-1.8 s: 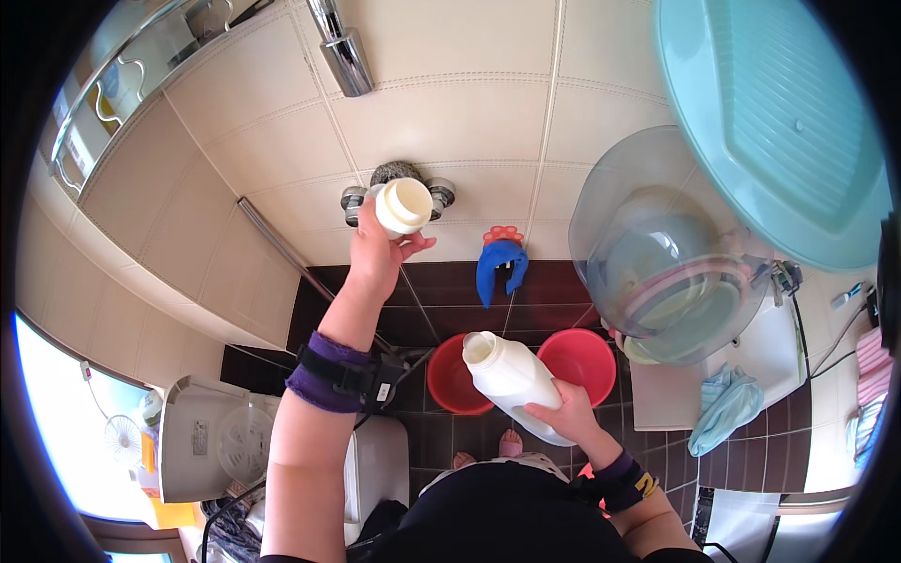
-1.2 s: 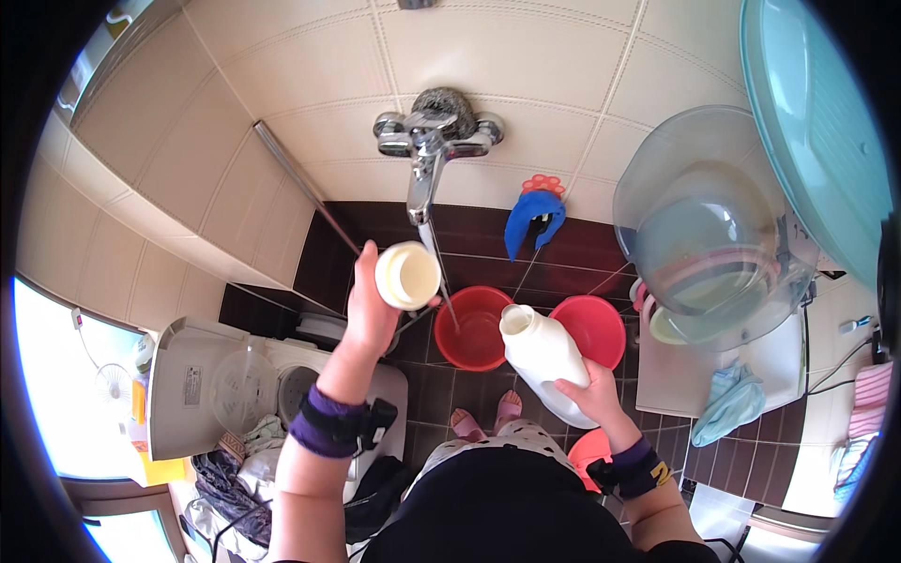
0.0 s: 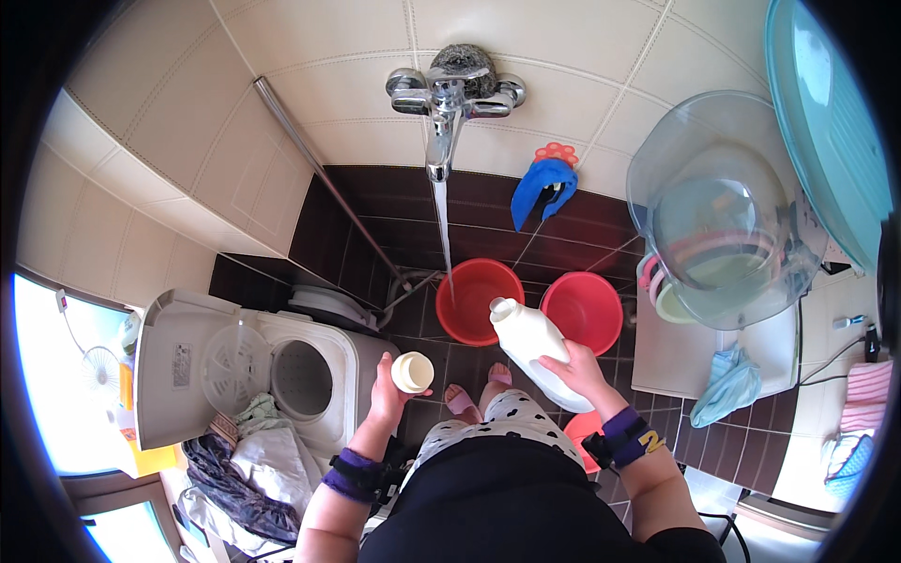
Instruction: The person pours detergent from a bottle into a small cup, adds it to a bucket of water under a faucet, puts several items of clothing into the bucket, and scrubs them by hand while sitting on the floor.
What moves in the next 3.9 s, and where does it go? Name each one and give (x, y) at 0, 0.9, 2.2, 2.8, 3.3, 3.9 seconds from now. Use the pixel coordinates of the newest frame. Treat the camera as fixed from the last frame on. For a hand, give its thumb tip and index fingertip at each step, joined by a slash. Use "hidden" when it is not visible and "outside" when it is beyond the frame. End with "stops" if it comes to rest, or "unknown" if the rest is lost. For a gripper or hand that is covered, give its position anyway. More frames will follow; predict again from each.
white detergent bottle: (536, 349) (520, 339) (510, 332) (513, 332) (515, 331) (524, 336)
white bottle cap: (412, 372) (497, 372) (494, 359) stops
left hand: (384, 353)/(414, 359) (479, 354)/(491, 355) (479, 340)/(501, 345) (482, 338)/(505, 344) (484, 335)/(508, 343) (475, 340)/(496, 352)
right hand: (542, 362)/(548, 345) (505, 333)/(523, 328) (493, 323)/(510, 320) (495, 322)/(512, 320) (497, 320)/(514, 319) (506, 325)/(518, 318)

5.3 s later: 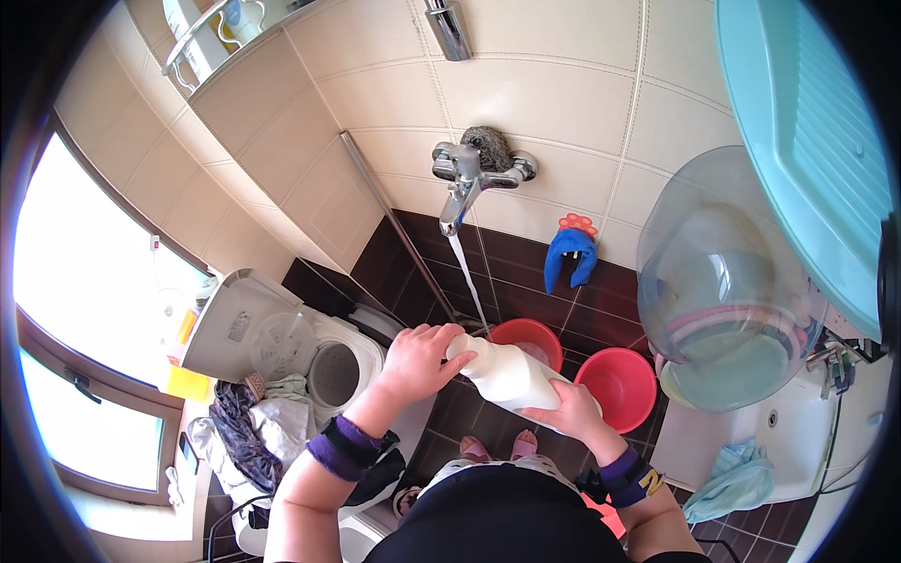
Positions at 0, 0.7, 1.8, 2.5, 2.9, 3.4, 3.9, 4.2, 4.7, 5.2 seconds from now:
white detergent bottle: (518, 380) (384, 402) (142, 408) (159, 405) stops
white bottle cap: (459, 349) (296, 388) (110, 384) (127, 391) stops
white garment: (208, 443) (208, 443) (208, 443) (208, 443) (208, 443) (235, 466) (184, 459) (144, 471) (277, 455) (473, 374)
left hand: (459, 366)/(461, 332) (319, 392)/(311, 365) (192, 436)/(164, 437) (211, 442)/(198, 440) (248, 461)/(237, 456) (247, 471)/(233, 467) (154, 474)/(153, 470) (117, 486)/(103, 481) (189, 466)/(168, 416) (438, 386)/(437, 360)
right hand: (525, 411)/(539, 390) (405, 422)/(414, 394) (146, 429)/(141, 421) (189, 420)/(180, 410) (238, 460)/(215, 441) (270, 455)/(252, 433) (267, 453)/(246, 430) (217, 458)/(194, 428) (221, 454)/(180, 360) (462, 380)/(454, 345)

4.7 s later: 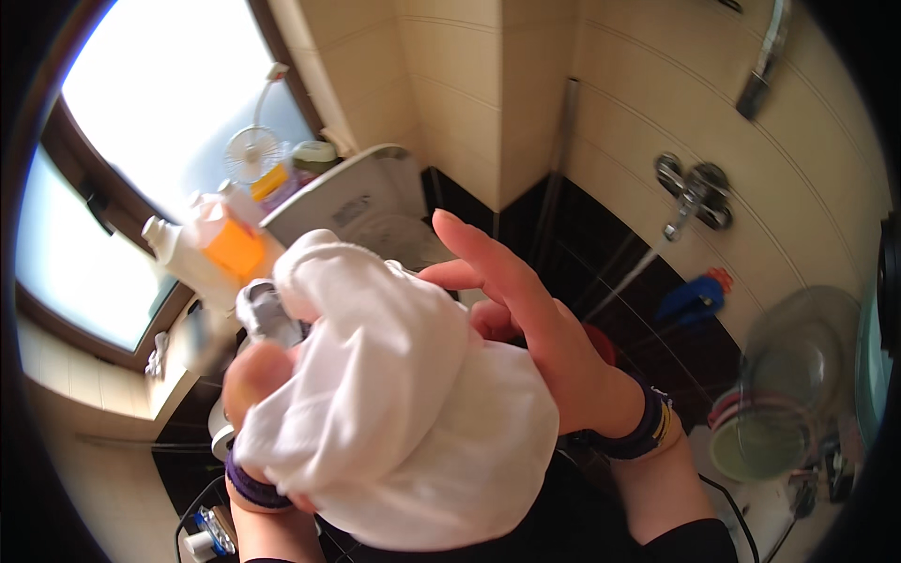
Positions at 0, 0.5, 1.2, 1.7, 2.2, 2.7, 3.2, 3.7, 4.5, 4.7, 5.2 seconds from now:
white garment: (401, 401) (582, 366) (574, 366) (570, 359) stops
white garment: (262, 340) (262, 340) (262, 340) (262, 340) (262, 340) (262, 340) (275, 324) (199, 307) (175, 287) (299, 279) (555, 353)
left hand: (337, 436)/(312, 323) (621, 374)/(623, 348) (599, 398)/(599, 373) (551, 399)/(554, 383) (451, 387)/(450, 367) (253, 381)/(236, 364) (275, 352)/(272, 348) (143, 306)/(151, 293) (81, 354)/(100, 309) (136, 310)/(142, 265) (517, 376)/(517, 350)
right hand: (441, 425)/(441, 231) (627, 374)/(637, 340) (619, 363)/(621, 353) (590, 387)/(588, 382) (504, 372)/(499, 370) (308, 387)/(303, 382) (282, 382)/(263, 344) (294, 373)/(277, 332) (228, 344)/(208, 303) (358, 290)/(351, 246) (577, 351)/(583, 333)

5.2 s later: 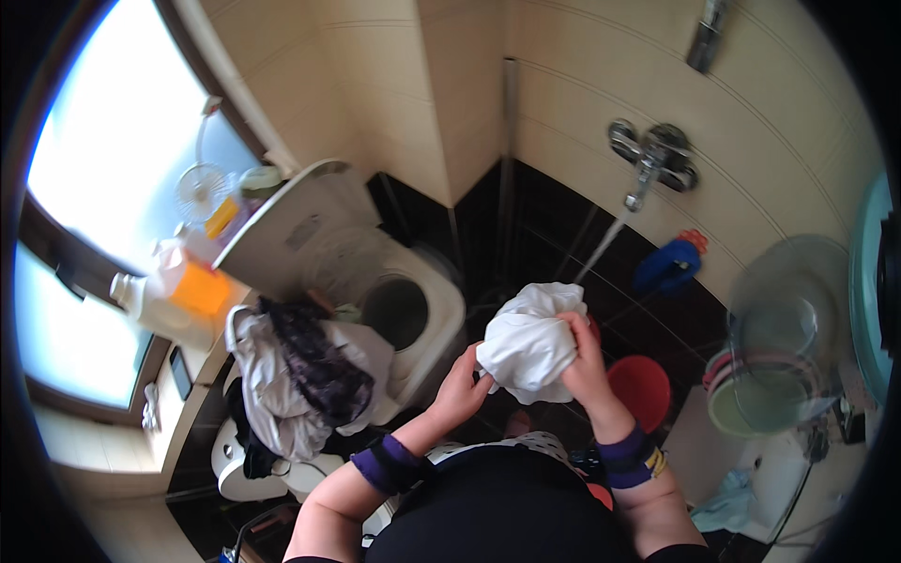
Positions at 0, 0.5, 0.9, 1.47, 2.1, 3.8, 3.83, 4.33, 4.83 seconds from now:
white garment: (532, 341) (550, 362) (554, 342) stops
dark patterned garment: (321, 363) (321, 363) (321, 363) (321, 363) (321, 363) (130, 360) (133, 360) (228, 355) (218, 374)
light grey garment: (282, 394) (282, 394) (282, 394) (282, 394) (282, 394) (282, 394) (300, 409) (317, 410) (356, 404)
left hand: (493, 374)/(489, 347) (547, 370)/(544, 355) (544, 377)/(539, 364) (516, 374)/(516, 364) (363, 383)/(358, 364) (121, 372)/(105, 368) (124, 371)/(108, 366) (229, 391)/(216, 368) (321, 358)/(306, 329)
right hand: (548, 341)/(552, 322) (573, 351)/(576, 342) (579, 349)/(584, 336) (549, 375)/(547, 369) (437, 368)/(432, 363) (304, 412)/(288, 350) (306, 411)/(291, 350) (342, 408)/(330, 384) (388, 412)/(380, 370)

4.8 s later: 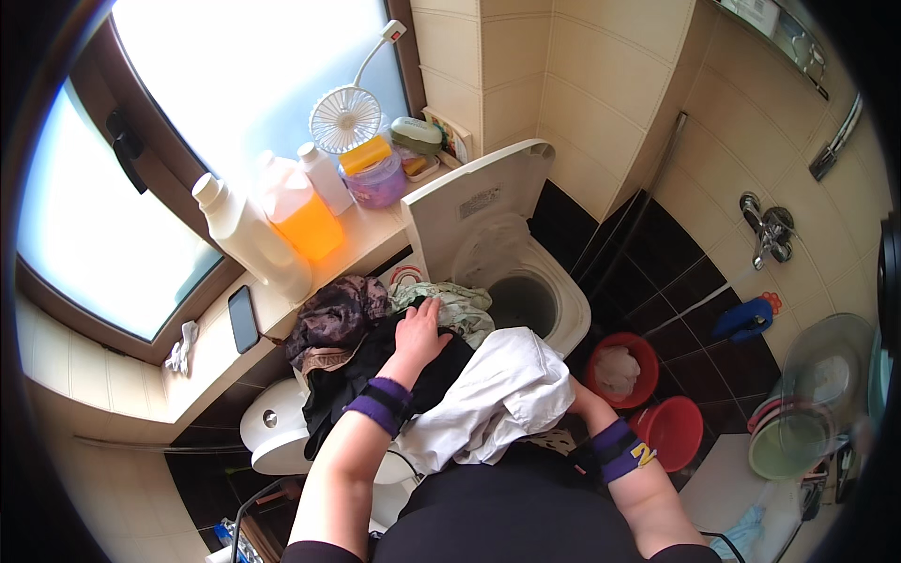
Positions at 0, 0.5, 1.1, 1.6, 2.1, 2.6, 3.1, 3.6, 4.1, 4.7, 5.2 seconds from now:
light grey garment: (493, 394) (489, 398) (486, 355) stops
green patterned garment: (453, 308) (438, 296) (321, 193) (413, 204) (630, 249) (653, 372) (636, 390) (624, 367) stops
left hand: (446, 337)/(437, 303) (406, 272)/(406, 261) (209, 128)/(200, 92) (383, 217)/(356, 144) (590, 254)/(586, 207) (659, 348)/(660, 338) (652, 369)/(651, 356) (632, 377)/(626, 370) (601, 378)/(597, 371) (629, 425)/(632, 420) (697, 475)/(696, 473)
right hand: (527, 406)/(523, 362) (522, 406)/(520, 371) (406, 352)/(405, 317) (413, 234)/(417, 160) unknown

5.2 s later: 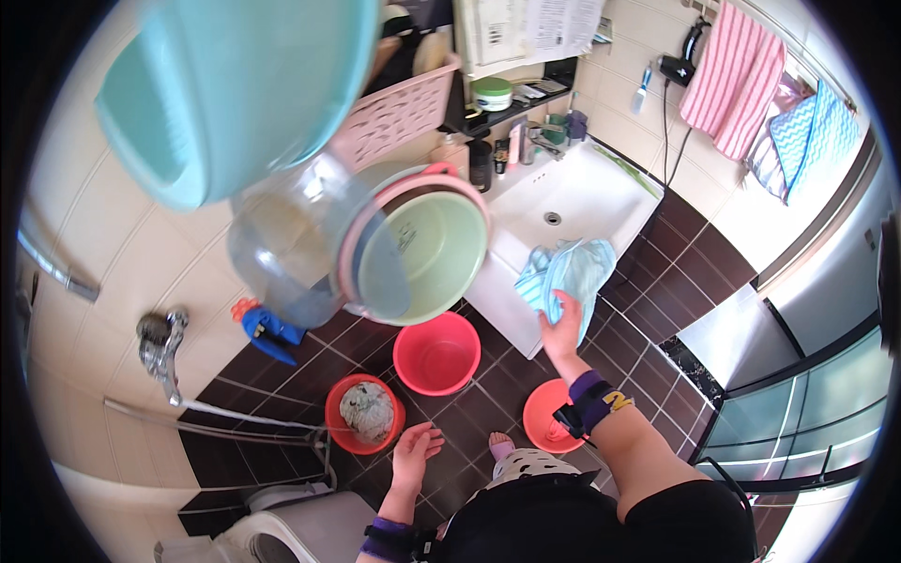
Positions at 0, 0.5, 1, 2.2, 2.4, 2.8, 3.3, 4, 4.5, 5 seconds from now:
light blue striped cloth: (566, 281) (562, 287) (520, 296) (377, 459) (373, 445) (347, 413) (352, 421) stops
left hand: (424, 435)/(428, 426) (495, 371)/(498, 366) (512, 359)/(496, 289) (363, 491)/(345, 477) (357, 489)/(341, 476) (364, 496)/(350, 488) (351, 519)/(336, 517) outside outside outside
right hand: (539, 316)/(554, 297) (571, 308)/(577, 301) (541, 330)/(532, 306) (374, 457)/(373, 440) (362, 440)/(361, 424) (359, 422)/(354, 414) (365, 451)/(363, 448) outside outside outside

